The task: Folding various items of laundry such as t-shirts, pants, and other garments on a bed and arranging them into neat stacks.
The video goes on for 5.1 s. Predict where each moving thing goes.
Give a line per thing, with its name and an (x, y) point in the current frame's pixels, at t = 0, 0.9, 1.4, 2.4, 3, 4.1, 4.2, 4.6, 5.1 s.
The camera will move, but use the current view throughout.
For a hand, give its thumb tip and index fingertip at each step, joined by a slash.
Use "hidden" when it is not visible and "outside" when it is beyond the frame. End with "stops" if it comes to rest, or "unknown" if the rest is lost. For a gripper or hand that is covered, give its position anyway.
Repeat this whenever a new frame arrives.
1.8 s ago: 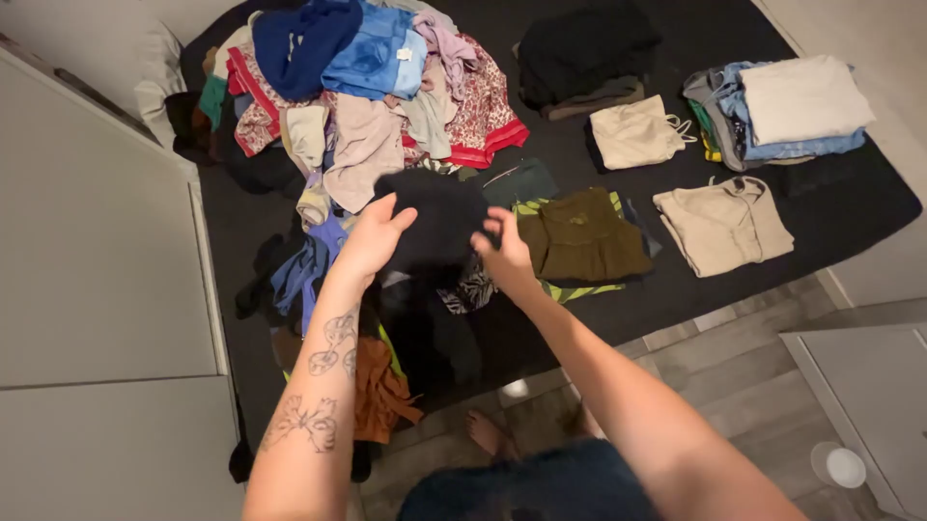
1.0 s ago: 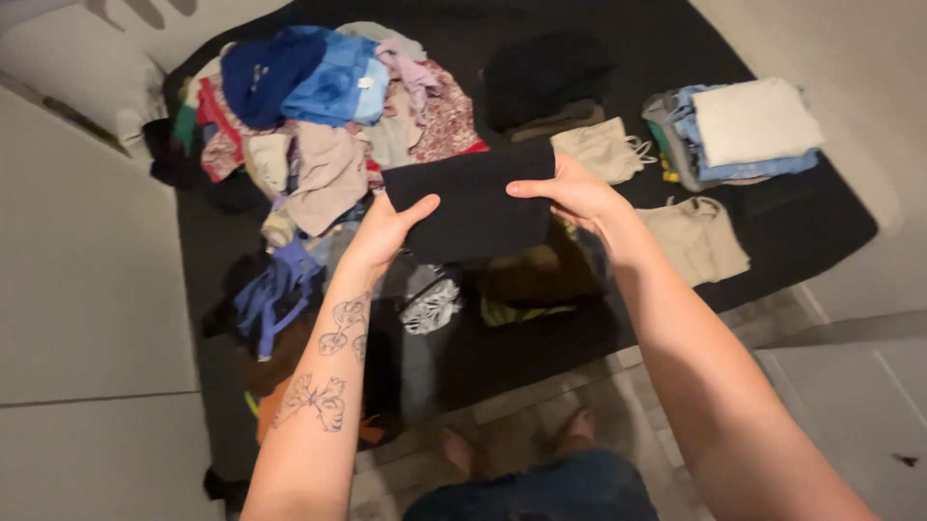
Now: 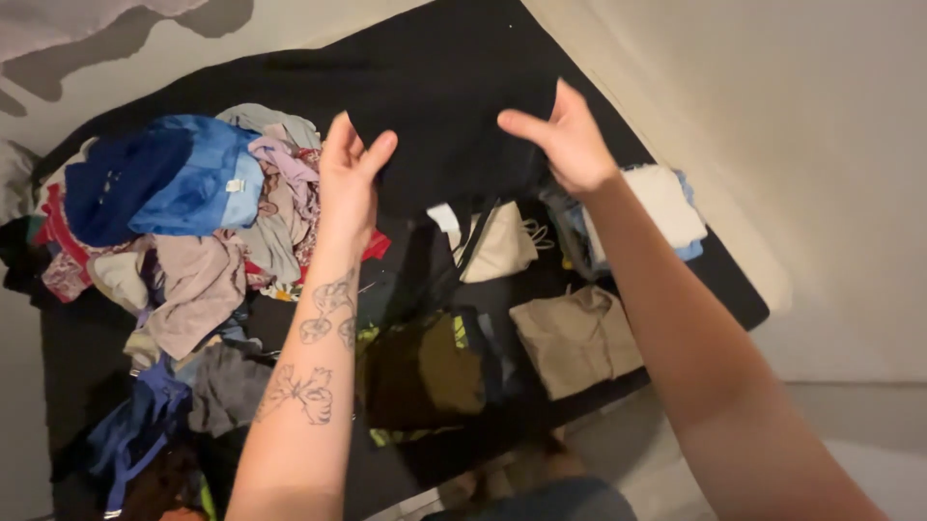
black strappy top: (446, 152) (493, 182) (485, 233) stops
gray patterned top: (229, 388) (229, 388) (229, 388) (229, 388) (229, 388) (230, 396) (240, 391) (263, 398) (278, 380)
left hand: (394, 137)/(375, 109) (444, 201)/(434, 188) (472, 274)/(457, 244) (410, 351)/(403, 356) (362, 418)/(357, 395) (216, 399)/(202, 392) (222, 399)/(214, 392) (197, 408)/(217, 393) (209, 412)/(220, 374)
right hand: (500, 120)/(506, 79) (524, 160)/(525, 138) (492, 254)/(484, 228) (483, 363)/(485, 343) (422, 398)/(409, 377) (248, 384)/(241, 360) (268, 378)/(261, 355) (322, 373)/(301, 348) (294, 341)/(304, 336)

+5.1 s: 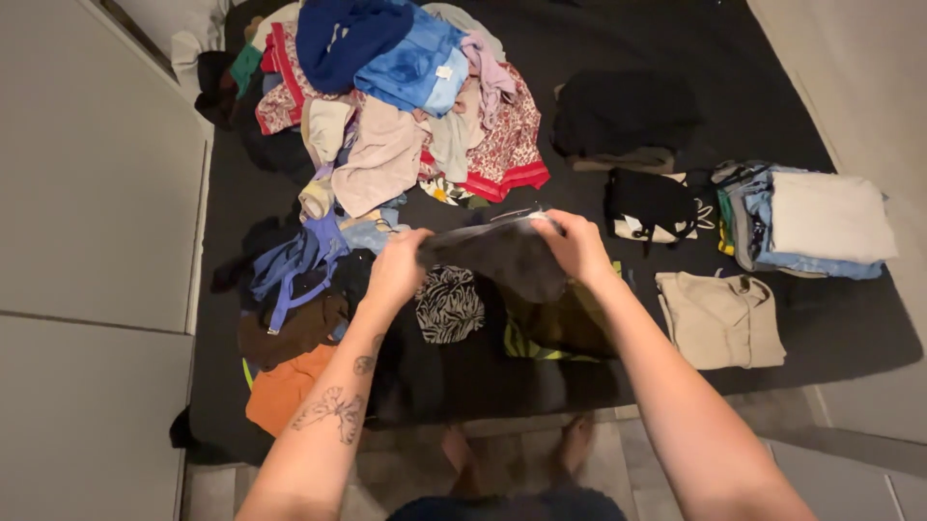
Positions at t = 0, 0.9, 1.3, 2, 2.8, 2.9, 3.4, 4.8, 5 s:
gray patterned top: (495, 255) (445, 298) (488, 238) (489, 258) (563, 263) (597, 248) (734, 118) (663, 201) (663, 201)
left hand: (418, 266)/(436, 235) (419, 274)/(421, 262) (402, 248)/(407, 235) (479, 207)/(469, 215) (525, 252)/(529, 230) (548, 230)/(565, 213) (687, 96)/(703, 85) (466, 291)/(462, 285) (403, 340)/(378, 334)
right hand: (533, 221)/(534, 221) (511, 237)/(484, 221) (553, 181)/(544, 179) (486, 216)/(464, 205) (639, 211)/(629, 200) (688, 200)/(678, 194) (834, 93)/(817, 85) (646, 240)/(653, 222) (602, 253)/(605, 234)

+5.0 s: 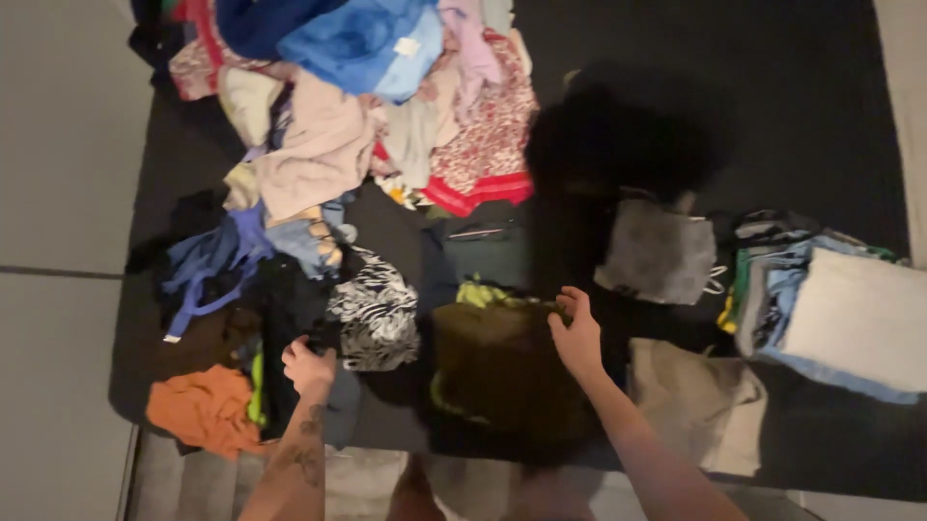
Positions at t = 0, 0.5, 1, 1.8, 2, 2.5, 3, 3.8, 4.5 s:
black pants: (287, 347) (285, 330) (237, 356) (87, 431) (14, 433) outside outside outside outside
left hand: (331, 350)/(306, 339) (329, 357)/(312, 347) (294, 342)/(266, 337) (224, 379)/(223, 342) (204, 366)/(191, 315) (145, 352)/(120, 302) outside (197, 260)/(215, 253) (79, 400)/(56, 278)
right hand: (552, 318)/(564, 292) (406, 351)/(413, 325) (288, 403)/(304, 359) (246, 379)/(248, 349) (228, 358)/(224, 315) (264, 401)/(235, 361) (414, 414)/(424, 421) (132, 376)/(283, 303) outside/(46, 404)

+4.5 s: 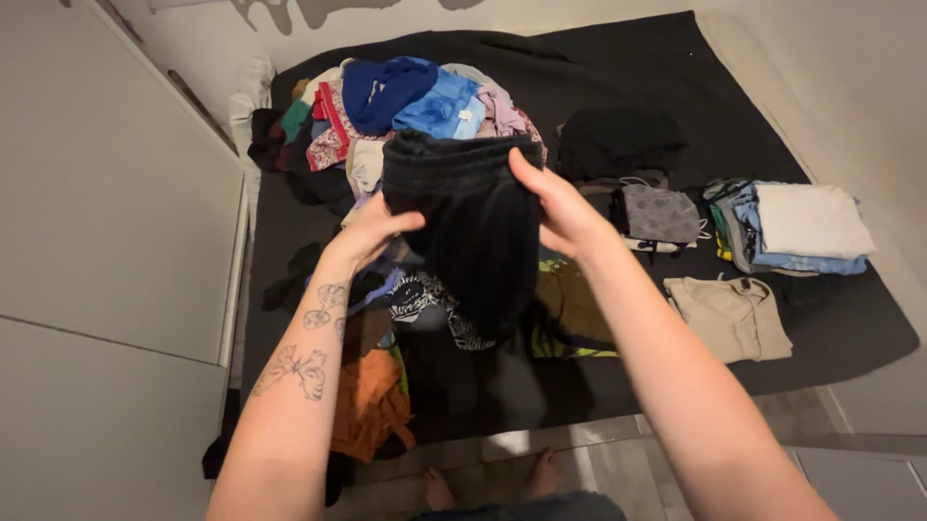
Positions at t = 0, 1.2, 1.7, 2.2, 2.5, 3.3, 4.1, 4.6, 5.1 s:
black pants: (466, 224) (444, 45) (442, 100) (442, 55) (464, 306) (465, 272) (460, 317) (468, 317) (505, 304)
right hand: (503, 150)/(482, 159) outside outside (492, 63)/(484, 23) (534, 362)/(523, 335) (500, 239)/(501, 217) (485, 337)/(513, 350) (497, 327)/(500, 345) (554, 299)/(546, 306)

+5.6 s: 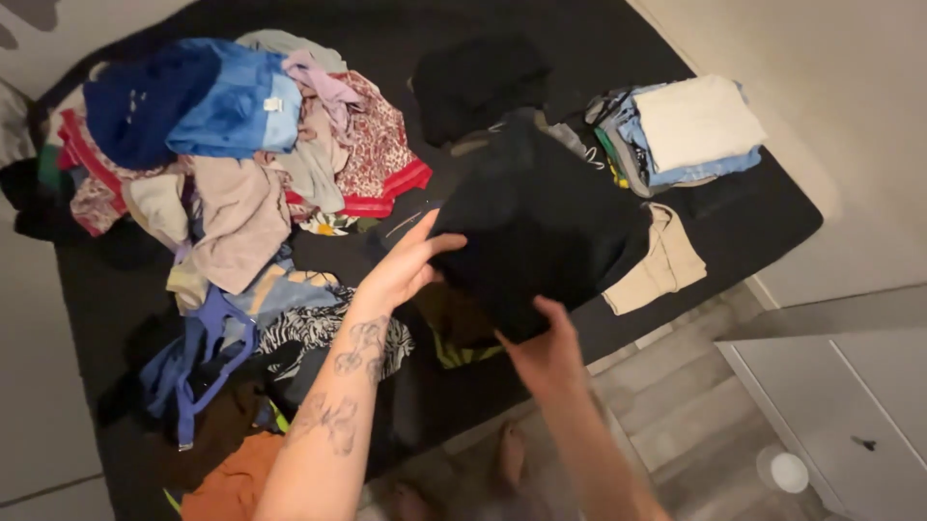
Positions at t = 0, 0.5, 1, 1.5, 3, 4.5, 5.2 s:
black pants: (536, 224) (499, 286) stops
brown top: (203, 441) (203, 441) (203, 441) (223, 424) (316, 324) (568, 154) (540, 169)
left hand: (475, 237)/(458, 205) (457, 383)/(452, 347) (309, 428)/(295, 420) (216, 404)/(225, 399) (293, 307)/(291, 296) (541, 178)/(543, 179) (515, 225)/(518, 217)
right hand: (534, 291)/(530, 286) (504, 346)/(492, 320) (400, 397)/(385, 382) (282, 425)/(271, 394) (356, 270)/(359, 265) (591, 181)/(589, 176) (547, 192)/(541, 174)

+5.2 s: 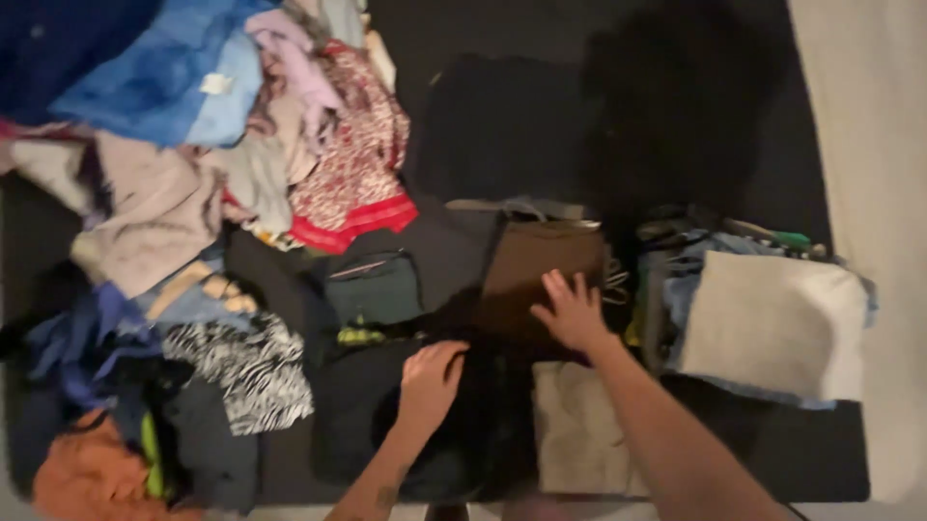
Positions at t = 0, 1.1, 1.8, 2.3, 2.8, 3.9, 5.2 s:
brown top: (539, 278) (532, 296) stops
zebra print garment: hidden (266, 369) (166, 448) outside (9, 461) outside outside
left hand: (457, 358)/(466, 350) (268, 355)/(276, 347) (235, 431)/(235, 439) (10, 486)/(73, 404) outside outside outside
right hand: (534, 308)/(544, 275) (223, 458)/(244, 422) (278, 449)/(285, 444) outside/(6, 475) (109, 410)/(144, 383) outside (194, 454)/(55, 430)

